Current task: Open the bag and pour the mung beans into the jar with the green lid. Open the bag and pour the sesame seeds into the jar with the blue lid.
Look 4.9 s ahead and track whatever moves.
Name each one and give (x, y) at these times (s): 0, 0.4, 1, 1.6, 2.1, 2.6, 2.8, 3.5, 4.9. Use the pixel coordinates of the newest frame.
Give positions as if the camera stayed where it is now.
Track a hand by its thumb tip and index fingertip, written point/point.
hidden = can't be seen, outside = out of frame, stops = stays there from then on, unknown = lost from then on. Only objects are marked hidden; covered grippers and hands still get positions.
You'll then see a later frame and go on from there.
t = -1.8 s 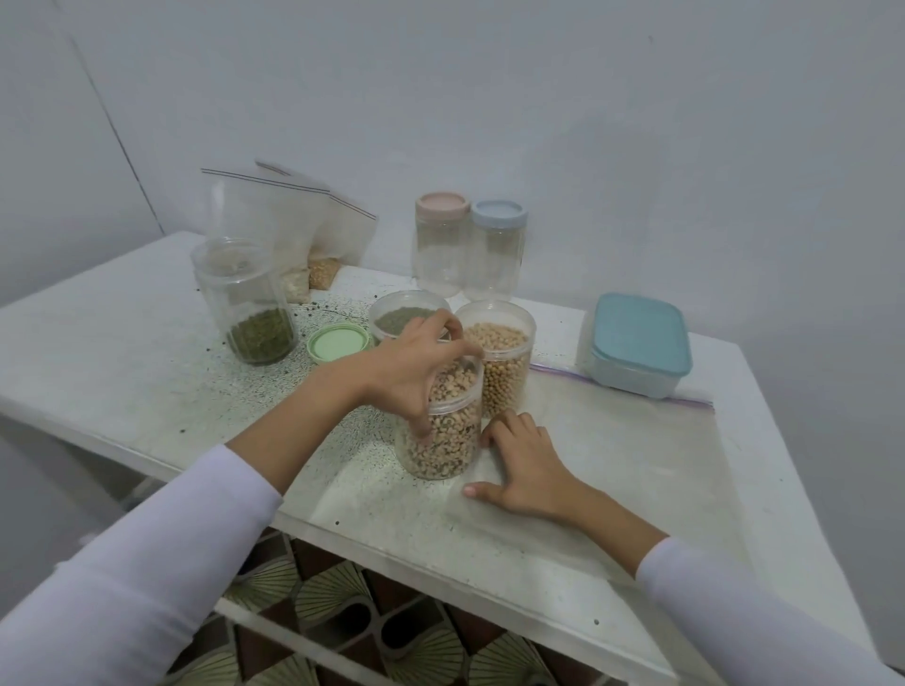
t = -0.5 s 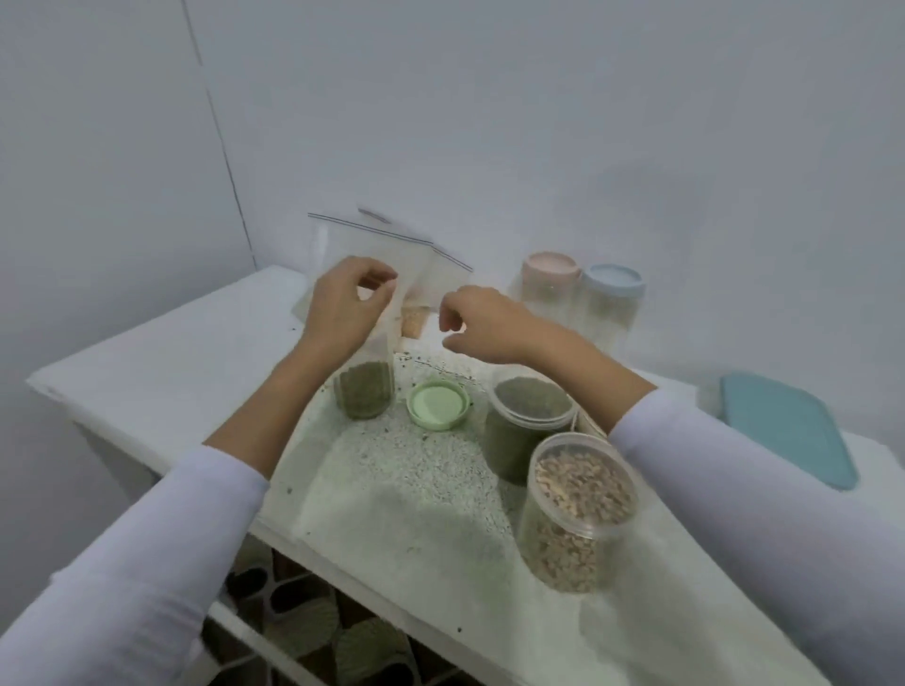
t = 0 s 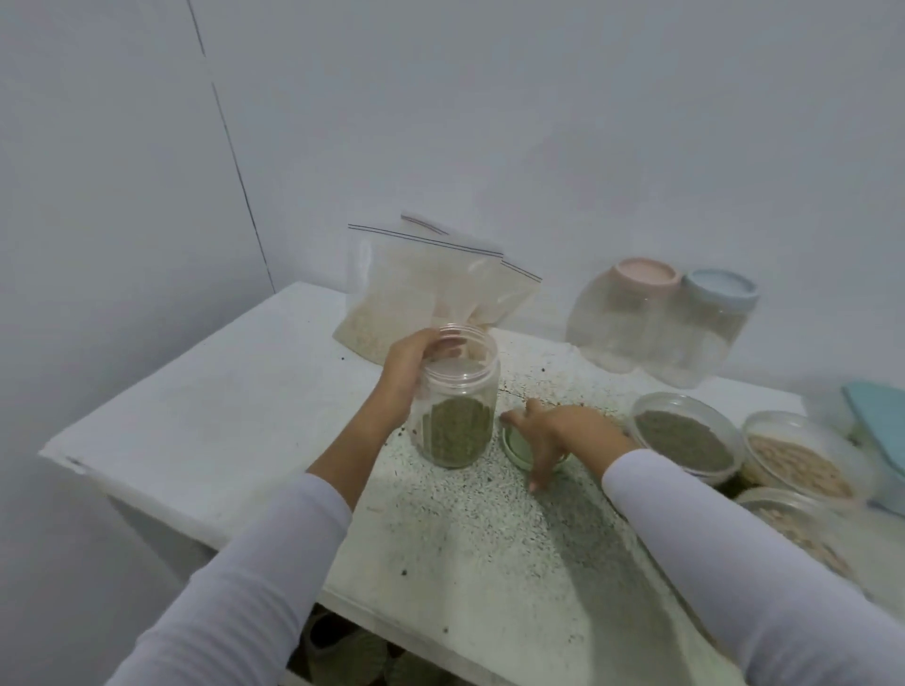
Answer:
clear jar of mung beans: (457, 400) (454, 398) (451, 410) (452, 423) (455, 415) (455, 420) (451, 419) (623, 523) (626, 532)
green lid: (526, 441) (547, 301) (454, 346) (451, 352) (450, 351) (442, 347) (444, 349) (637, 450) (653, 482)
left hand: (438, 329)/(457, 332) (428, 315)/(460, 338) (428, 321)/(461, 333) (398, 327)/(445, 336) (396, 337)/(432, 341) (409, 337)/(429, 345) (410, 346)/(429, 348) (577, 411)/(603, 429) (604, 317)/(625, 304)
right hand: (534, 489)/(503, 415) (514, 305)/(569, 283) (456, 383)/(463, 349) (422, 391)/(457, 336) (434, 375)/(444, 305) (410, 374)/(425, 307) (409, 377)/(430, 307) (584, 485)/(591, 407) (686, 302)/(727, 300)

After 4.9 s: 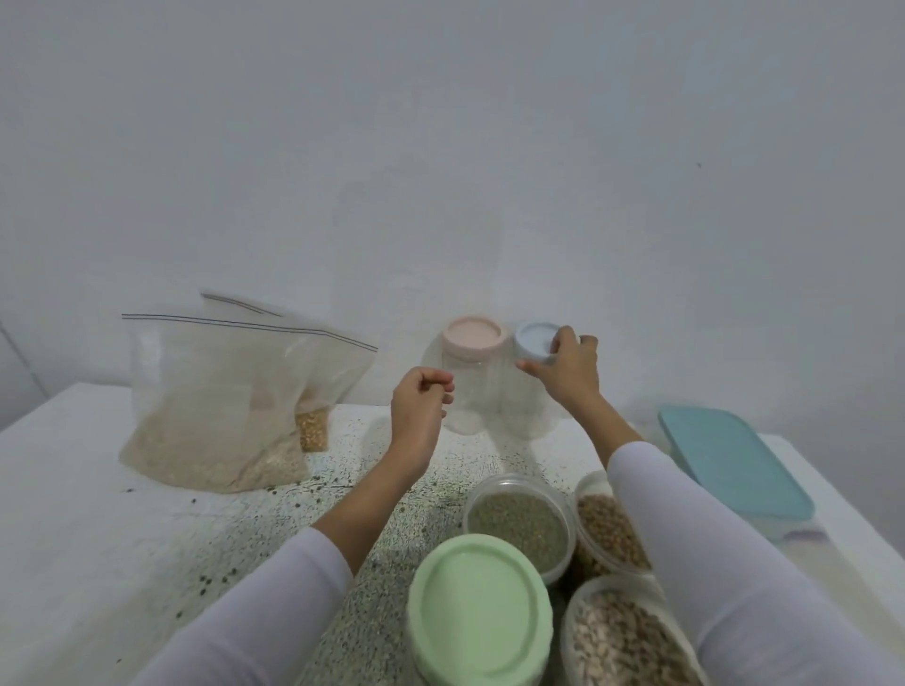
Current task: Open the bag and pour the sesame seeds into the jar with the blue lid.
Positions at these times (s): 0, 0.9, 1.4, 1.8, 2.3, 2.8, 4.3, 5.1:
clear jar for the blue lid: (532, 392) (238, 484) (199, 593) (209, 598) (199, 601) (209, 600) (233, 547) (219, 553)
blue lid: (540, 339) (184, 405) (134, 541) (70, 590) (91, 572) (142, 553) (321, 455) (365, 525)
left hand: (435, 394)/(451, 379) (272, 435)/(201, 378) (221, 573)/(149, 488) (224, 594)/(185, 492) (213, 604)/(156, 483) (219, 615)/(167, 493) (237, 572)/(204, 468) (187, 584)/(191, 466)
right hand: (515, 360)/(550, 354) (93, 396)/(209, 347) (59, 573)/(173, 495) (86, 621)/(54, 611) (91, 599)/(57, 538) (64, 608)/(106, 481) (322, 465)/(330, 451) (351, 525)/(358, 465)

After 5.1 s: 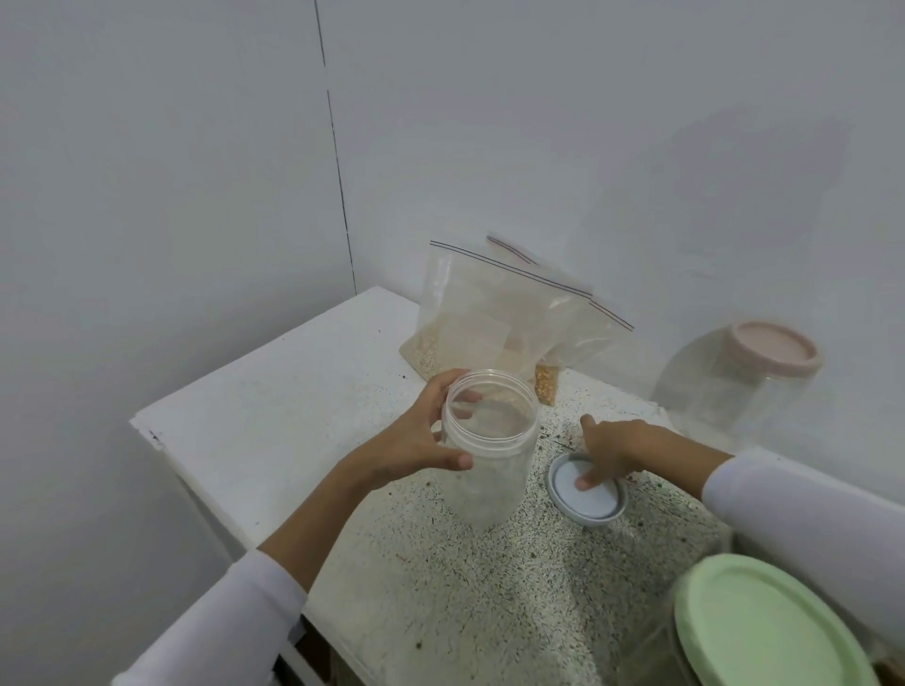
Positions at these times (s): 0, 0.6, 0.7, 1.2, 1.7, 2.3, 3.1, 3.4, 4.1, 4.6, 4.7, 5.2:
blue lid: (587, 488) (577, 472) stops
zip bag of sesame seeds: (491, 314) (491, 314) (491, 314) (449, 303) (393, 264) (278, 370) (291, 375) (295, 374) (296, 380) (304, 345) (311, 360) (322, 368)
left hand: (487, 466)/(479, 375) (419, 312)/(425, 317) (419, 296)/(426, 303) (399, 282)/(406, 296) (378, 210)/(388, 233) (324, 248)/(322, 281) (338, 283)/(345, 292) (353, 275)/(342, 293) (338, 298)/(323, 292) (337, 244)/(331, 239) (337, 272)/(334, 265) (297, 295)/(290, 292)
right hand: (569, 482)/(584, 431) (534, 258)/(539, 257) (519, 263)/(519, 257) (469, 242)/(484, 258) (399, 164)/(425, 187) (330, 280)/(330, 286) (338, 286)/(329, 297) (349, 297)/(344, 293) (360, 301)/(356, 295) (354, 253)/(348, 246) (361, 269)/(357, 269) (412, 284)/(427, 285)

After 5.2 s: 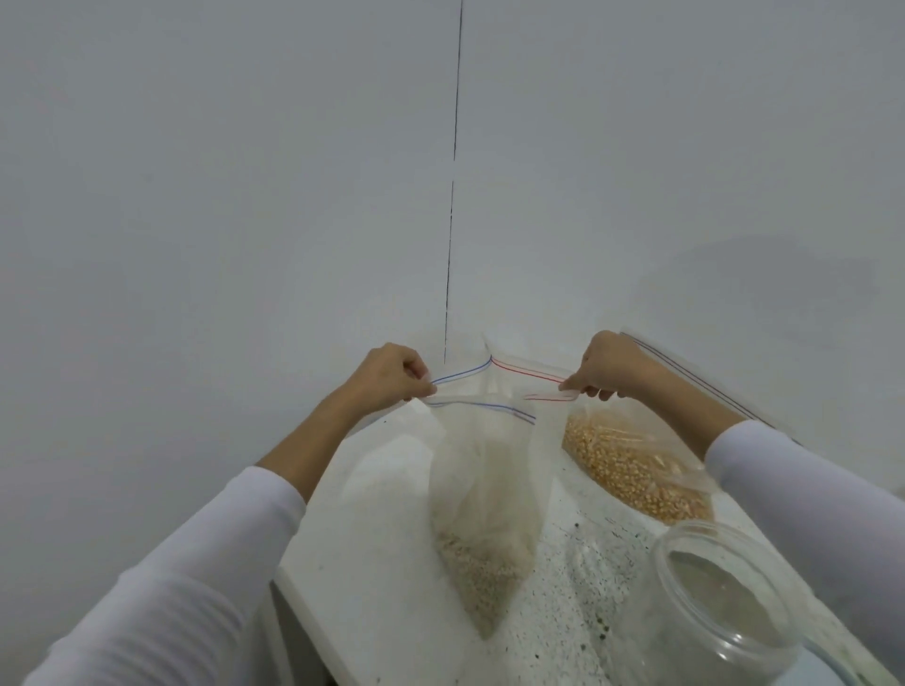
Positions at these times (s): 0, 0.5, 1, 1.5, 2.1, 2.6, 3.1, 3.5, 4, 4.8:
zip bag of sesame seeds: (488, 495) (492, 491) (491, 497) (499, 447) (496, 482) (491, 492) (487, 493) (505, 466) (510, 397) (504, 349)
left hand: (434, 389)/(427, 385) (419, 381)/(413, 366) (503, 365)/(513, 361) (405, 324)/(417, 319) (397, 373)/(402, 365) (408, 357)/(413, 367) (415, 364)/(411, 368) (438, 323)/(438, 325) (387, 315)/(350, 311) (398, 319)/(440, 324)
right hand: (561, 387)/(584, 391) (559, 363)/(586, 371) (501, 429)/(521, 434) (566, 340)/(567, 350) (562, 372)/(593, 398) (406, 352)/(474, 382) (409, 390)/(443, 395) (459, 380)/(473, 361) (465, 261)/(472, 281) (498, 179)/(534, 190)

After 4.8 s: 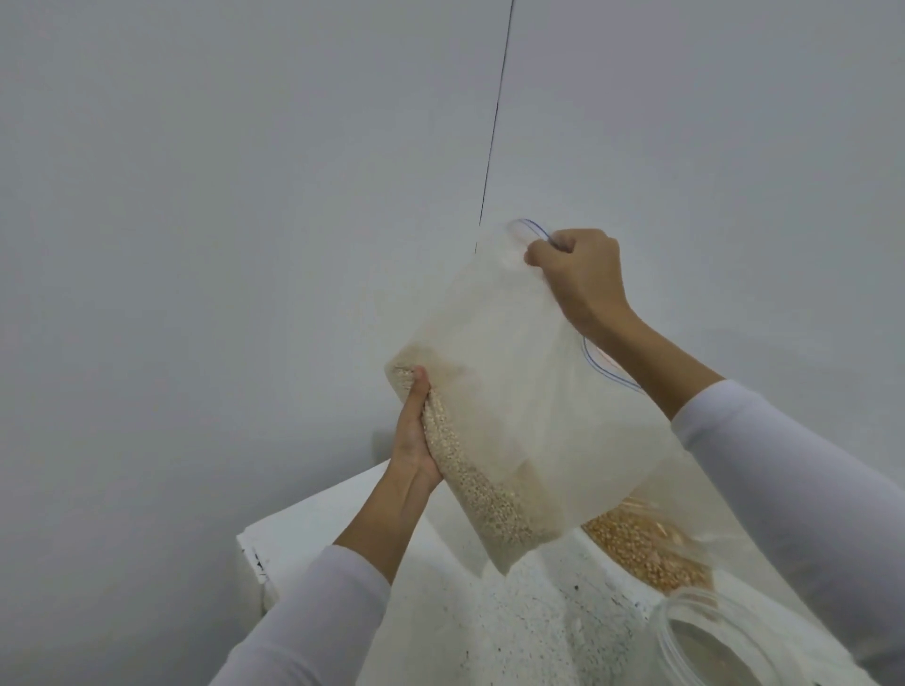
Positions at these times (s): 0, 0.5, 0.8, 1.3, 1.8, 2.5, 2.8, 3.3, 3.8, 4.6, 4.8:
zip bag of sesame seeds: (523, 403) (523, 377) (518, 365) (521, 364) (536, 365) (568, 377) (583, 379) (592, 393) (602, 406) (631, 425) (638, 431)
left hand: (426, 366)/(465, 374) (414, 337)/(436, 348) (410, 324)/(427, 329) (406, 313)/(414, 317) (418, 300)/(432, 312) (418, 287)/(427, 294) (415, 273)/(435, 288) (427, 262)/(440, 276) (440, 249)/(463, 266) (472, 225)/(504, 254) (474, 220)/(503, 247)
right hand: (530, 255)/(561, 268) (562, 238)/(559, 262) (572, 221)/(569, 248) (574, 212)/(571, 238) (614, 240)/(614, 258) (670, 237)/(666, 257) (692, 235)/(690, 256) (739, 274)/(736, 292) (769, 310)/(757, 327) (839, 337)/(822, 362) (853, 340)/(835, 365)

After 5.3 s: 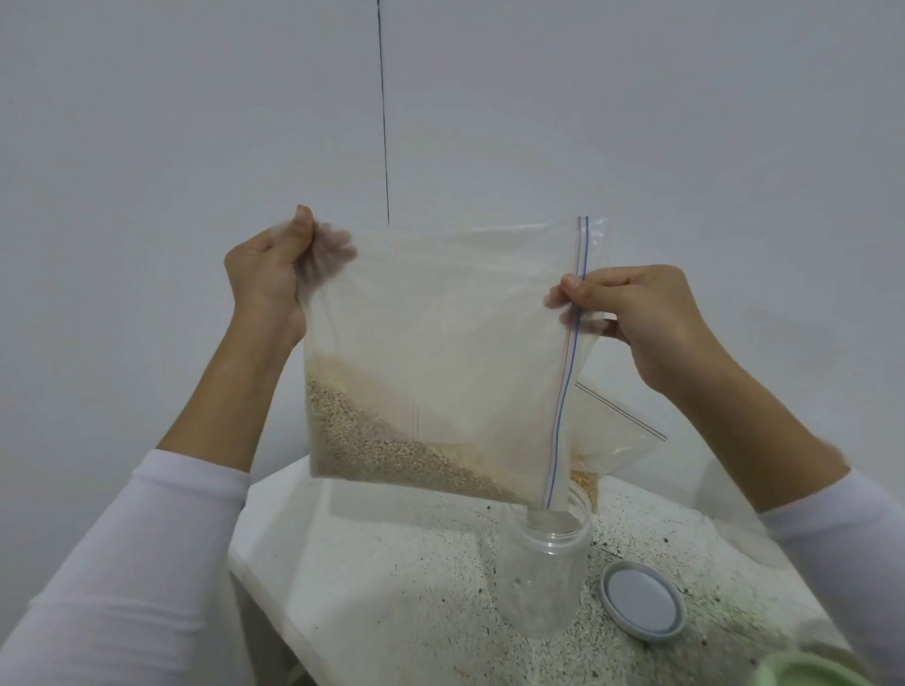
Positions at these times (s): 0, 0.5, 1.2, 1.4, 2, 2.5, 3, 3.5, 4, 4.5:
left hand: (313, 212)/(325, 232) (324, 204)/(339, 227) (332, 198)/(348, 220) (329, 194)/(340, 215) (316, 187)/(327, 208) (313, 184)/(324, 205) (324, 194)/(338, 215) (327, 189)/(339, 209) (331, 186)/(344, 207) (339, 179)/(348, 203)
right hand: (562, 281)/(555, 294) (569, 292)/(565, 301) (566, 291)/(568, 293) (565, 291)/(564, 295) (550, 281)/(551, 283) (548, 277)/(549, 279) (547, 296)/(554, 287) (556, 281)/(558, 287) (560, 286)/(591, 286) (557, 281)/(586, 283)

